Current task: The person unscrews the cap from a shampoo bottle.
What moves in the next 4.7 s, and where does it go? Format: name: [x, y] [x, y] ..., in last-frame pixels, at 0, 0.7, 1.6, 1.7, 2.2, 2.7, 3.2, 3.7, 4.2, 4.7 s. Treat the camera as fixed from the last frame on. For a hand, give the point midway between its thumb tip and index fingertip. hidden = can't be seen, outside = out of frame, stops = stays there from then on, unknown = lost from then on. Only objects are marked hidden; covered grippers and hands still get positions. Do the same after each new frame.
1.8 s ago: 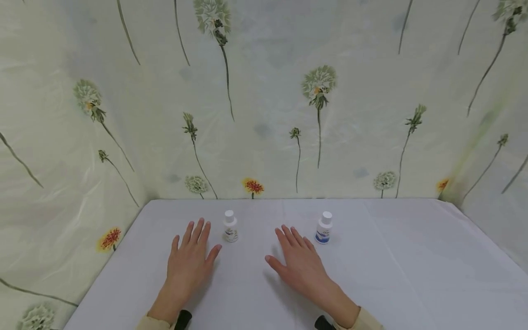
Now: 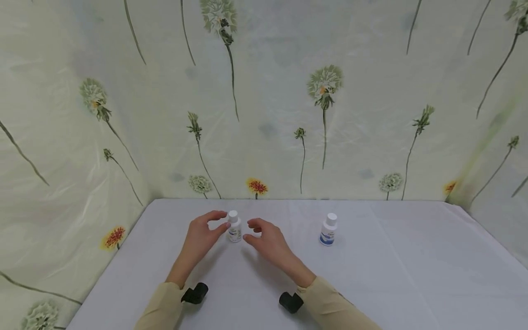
small white plastic bottle: [234, 230] [234, 230] [235, 230] [235, 230] [236, 230] [238, 232] [244, 233] [249, 235] [255, 237] [263, 239]
white screw cap: [233, 214] [233, 214] [234, 215] [234, 214] [235, 214] [238, 215] [243, 217] [249, 219] [253, 221] [261, 223]
left hand: [240, 217] [243, 213] [245, 212] [245, 212] [246, 211] [249, 213] [254, 215] [259, 217] [264, 219] [272, 221]
right hand: [257, 227] [249, 227] [245, 226] [245, 226] [246, 226] [249, 228] [254, 230] [259, 232] [264, 233] [271, 235]

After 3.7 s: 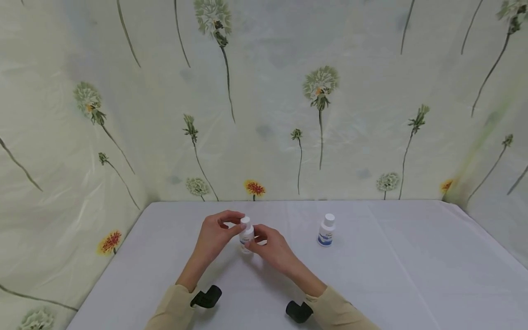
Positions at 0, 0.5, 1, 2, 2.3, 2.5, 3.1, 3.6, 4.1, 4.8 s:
small white plastic bottle: [247, 237] [252, 239] [261, 241] [276, 247] [282, 250] [286, 251] [292, 257] [293, 257] [291, 261] [296, 260]
white screw cap: [246, 221] [250, 222] [258, 225] [276, 230] [281, 233] [284, 235] [291, 240] [289, 241] [290, 245] [285, 246]
left hand: [256, 218] [261, 221] [269, 223] [286, 228] [292, 231] [294, 232] [301, 237] [302, 238] [303, 243] [300, 243]
right hand: [256, 234] [261, 235] [268, 236] [284, 242] [290, 245] [293, 246] [299, 252] [300, 252] [297, 254] [301, 256]

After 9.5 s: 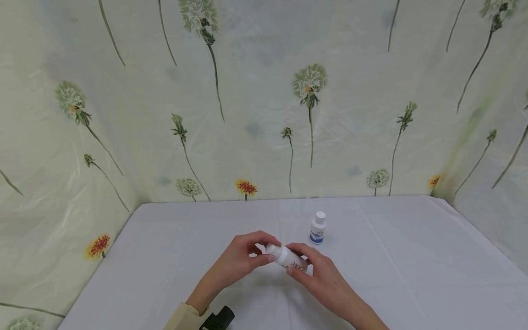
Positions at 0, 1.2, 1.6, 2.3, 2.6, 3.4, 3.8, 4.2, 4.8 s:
left hand: [287, 248] [285, 249] [284, 250] [284, 251] [287, 252] [286, 247] [282, 244] [278, 245] [276, 244]

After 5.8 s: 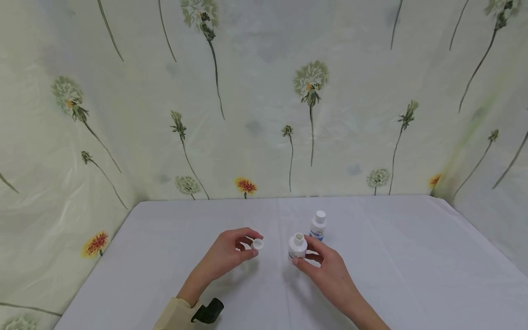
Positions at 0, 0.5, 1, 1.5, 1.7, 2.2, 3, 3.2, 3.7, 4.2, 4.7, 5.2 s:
small white plastic bottle: [298, 247] [297, 246] [286, 239] [277, 235] [270, 232] [260, 228] [254, 225] [252, 226] [245, 225] [239, 224] stops
white screw cap: [257, 244] [253, 246] [246, 245] [237, 240] [234, 239] [229, 234] [222, 230] [221, 230] [218, 232] stops
left hand: [271, 243] [266, 245] [259, 244] [251, 239] [248, 238] [242, 232] [236, 229] [234, 229] [231, 230] [228, 231] [226, 231] [222, 234]
right hand: [303, 245] [301, 245] [293, 238] [284, 232] [279, 230] [269, 224] [263, 222] [261, 222] [255, 222] [251, 221] [255, 220] [262, 221]

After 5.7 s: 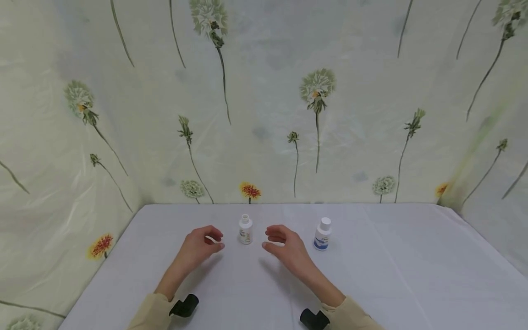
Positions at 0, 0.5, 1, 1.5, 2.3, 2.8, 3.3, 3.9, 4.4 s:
left hand: [235, 238] [245, 239] [255, 240] [269, 240] [285, 239] [292, 238] [299, 233] [310, 227] [319, 223]
right hand: [275, 233] [285, 238] [295, 244] [306, 250] [325, 254] [337, 251] [343, 246] [342, 238] [338, 235]

